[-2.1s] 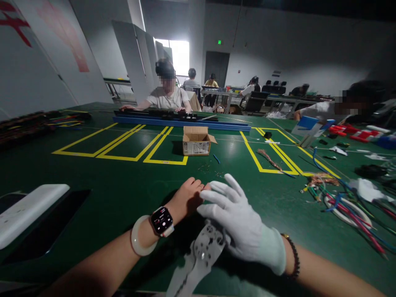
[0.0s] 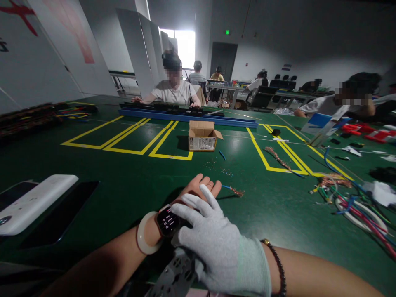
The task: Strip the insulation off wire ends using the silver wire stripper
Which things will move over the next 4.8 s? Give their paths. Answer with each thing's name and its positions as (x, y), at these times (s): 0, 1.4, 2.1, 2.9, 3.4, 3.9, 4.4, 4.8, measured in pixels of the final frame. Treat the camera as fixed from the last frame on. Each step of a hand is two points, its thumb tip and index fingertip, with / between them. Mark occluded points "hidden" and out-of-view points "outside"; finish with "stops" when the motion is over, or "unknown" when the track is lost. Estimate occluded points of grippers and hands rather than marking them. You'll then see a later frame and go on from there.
silver wire stripper: (181, 269) (179, 274) (181, 271) (266, 164) (265, 167) (263, 169) (257, 173) (243, 175)
blue wire with frayed copper end: (229, 188) (230, 189) (230, 188) (223, 168) (223, 158) (226, 171) (211, 166) (215, 172)
left hand: (213, 191)/(218, 184) (212, 191)/(219, 184) (209, 195)/(218, 188) (209, 179)/(214, 179) (222, 170)/(225, 175) (222, 178)/(222, 185) (212, 173)/(212, 177) (219, 178)/(218, 187)
right hand: (188, 267)/(177, 245) (184, 276)/(176, 251) (187, 268)/(178, 248) (256, 170)/(250, 162) unknown

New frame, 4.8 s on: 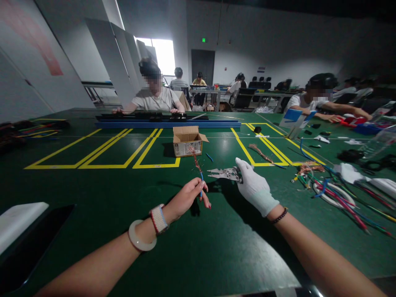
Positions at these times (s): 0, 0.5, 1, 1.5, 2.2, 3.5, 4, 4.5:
silver wire stripper: (230, 174) (227, 176) (226, 178) (227, 177) (228, 179) (234, 174) (255, 165) (230, 182)
blue wire with frayed copper end: (202, 176) (209, 173) (206, 177) (207, 179) (209, 168) (207, 163) (217, 182) (219, 190)
left hand: (206, 181)/(207, 190) (213, 185)/(212, 194) (216, 189)/(215, 193) (217, 187)/(218, 194) (211, 184)/(212, 192) (206, 177)/(208, 180) (203, 185)/(208, 185) (201, 187)/(207, 186)
right hand: (241, 178)/(237, 160) (241, 179)/(236, 160) (239, 181)/(233, 170) (240, 180)/(233, 165) (228, 186)/(233, 190) (239, 179)/(235, 167) (261, 169)/(259, 145) (245, 184)/(229, 165)

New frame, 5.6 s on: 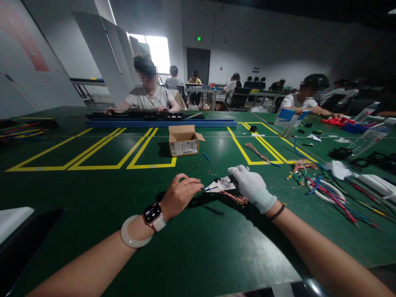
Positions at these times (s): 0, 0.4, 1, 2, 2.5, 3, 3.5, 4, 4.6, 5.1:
silver wire stripper: (225, 183) (226, 183) (225, 181) (227, 179) (226, 180) (231, 173) (230, 177) (228, 180) stops
blue wire with frayed copper end: (216, 191) (216, 190) (214, 186) (210, 179) (214, 185) stops
left hand: (198, 189)/(204, 188) (199, 189)/(204, 187) (198, 188)/(205, 186) (200, 184)/(202, 177) (201, 187)/(205, 185) (201, 188)/(203, 189) (201, 187)/(202, 187) stops
right hand: (236, 177)/(230, 172) (236, 178)/(231, 172) (236, 177)/(229, 166) (231, 182)/(234, 178) (238, 179)/(232, 172) (244, 176)/(235, 161) (242, 177)/(232, 162) (244, 177)/(230, 163) (240, 177)/(229, 165) (235, 180)/(233, 175)

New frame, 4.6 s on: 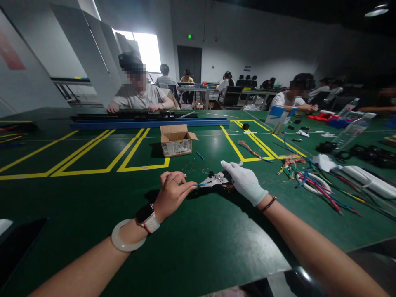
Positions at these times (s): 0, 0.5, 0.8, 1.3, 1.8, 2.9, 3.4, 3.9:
silver wire stripper: (219, 178) (220, 180) (221, 180) (229, 170) (217, 183) (240, 161) (222, 172) (221, 172)
blue wire with frayed copper end: (206, 185) (205, 185) (207, 186) (209, 183) (210, 196) (201, 173) (201, 175) (203, 178)
left hand: (193, 186)/(196, 184) (192, 185)/(196, 184) (195, 187)/(200, 186) (193, 186)/(198, 183) (194, 189)/(200, 188) (195, 183)/(193, 185) (196, 185)/(193, 189) (198, 189)/(195, 193)
right hand: (234, 175)/(223, 163) (229, 177)/(227, 173) (231, 176)/(225, 169) (235, 172)/(227, 157) (228, 179)/(213, 165) (241, 164)/(237, 151) (235, 171)/(225, 156) (237, 170)/(226, 155)

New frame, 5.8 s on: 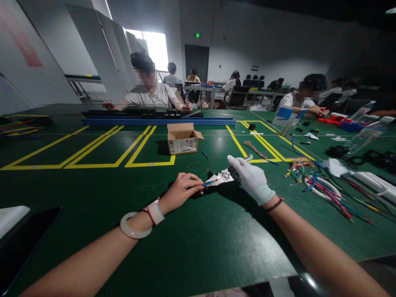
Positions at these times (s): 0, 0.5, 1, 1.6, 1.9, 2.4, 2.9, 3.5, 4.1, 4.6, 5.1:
silver wire stripper: (225, 176) (226, 179) (225, 180) (226, 178) (228, 177) (252, 162) (222, 185) (222, 189) (223, 184) (227, 178) (220, 186)
blue wire with frayed copper end: (212, 183) (211, 185) (208, 185) (213, 185) (214, 185) (215, 183) (218, 195) (218, 200) (217, 196) (214, 194) (213, 201)
right hand: (240, 169)/(229, 157) (237, 174)/(231, 168) (235, 177)/(232, 174) (240, 174)/(226, 160) (244, 173)/(229, 157) (253, 164)/(247, 149) (233, 183)/(216, 170) (228, 180)/(219, 173) (234, 180)/(220, 167) (234, 179)/(224, 163) (230, 182)/(216, 169)

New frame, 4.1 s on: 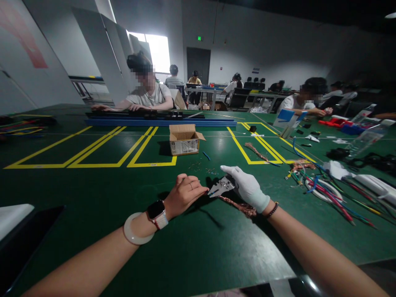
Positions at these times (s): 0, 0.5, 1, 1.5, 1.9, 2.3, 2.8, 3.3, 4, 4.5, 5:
silver wire stripper: (225, 185) (228, 179) (221, 187) (219, 190) (220, 189) (228, 183) (233, 171) (230, 172) (225, 177) stops
blue wire with frayed copper end: (218, 196) (215, 195) (214, 201) (210, 205) (210, 202) (217, 194) (215, 188) (209, 179) stops
left hand: (203, 192)/(209, 191) (202, 190)/(207, 188) (203, 191)/(208, 190) (202, 192)/(208, 191) (202, 191)/(208, 189) (205, 193)/(209, 191) (205, 191)/(208, 189) (202, 185)/(203, 184) stops
right hand: (235, 182)/(222, 169) (235, 180)/(226, 164) (231, 183)/(217, 170) (226, 180)/(220, 174) (228, 181)/(225, 178) (238, 177)/(227, 170) (241, 175)/(235, 161) (245, 173)/(236, 158) (240, 177)/(230, 165) (238, 180)/(228, 169) (232, 179)/(229, 174)

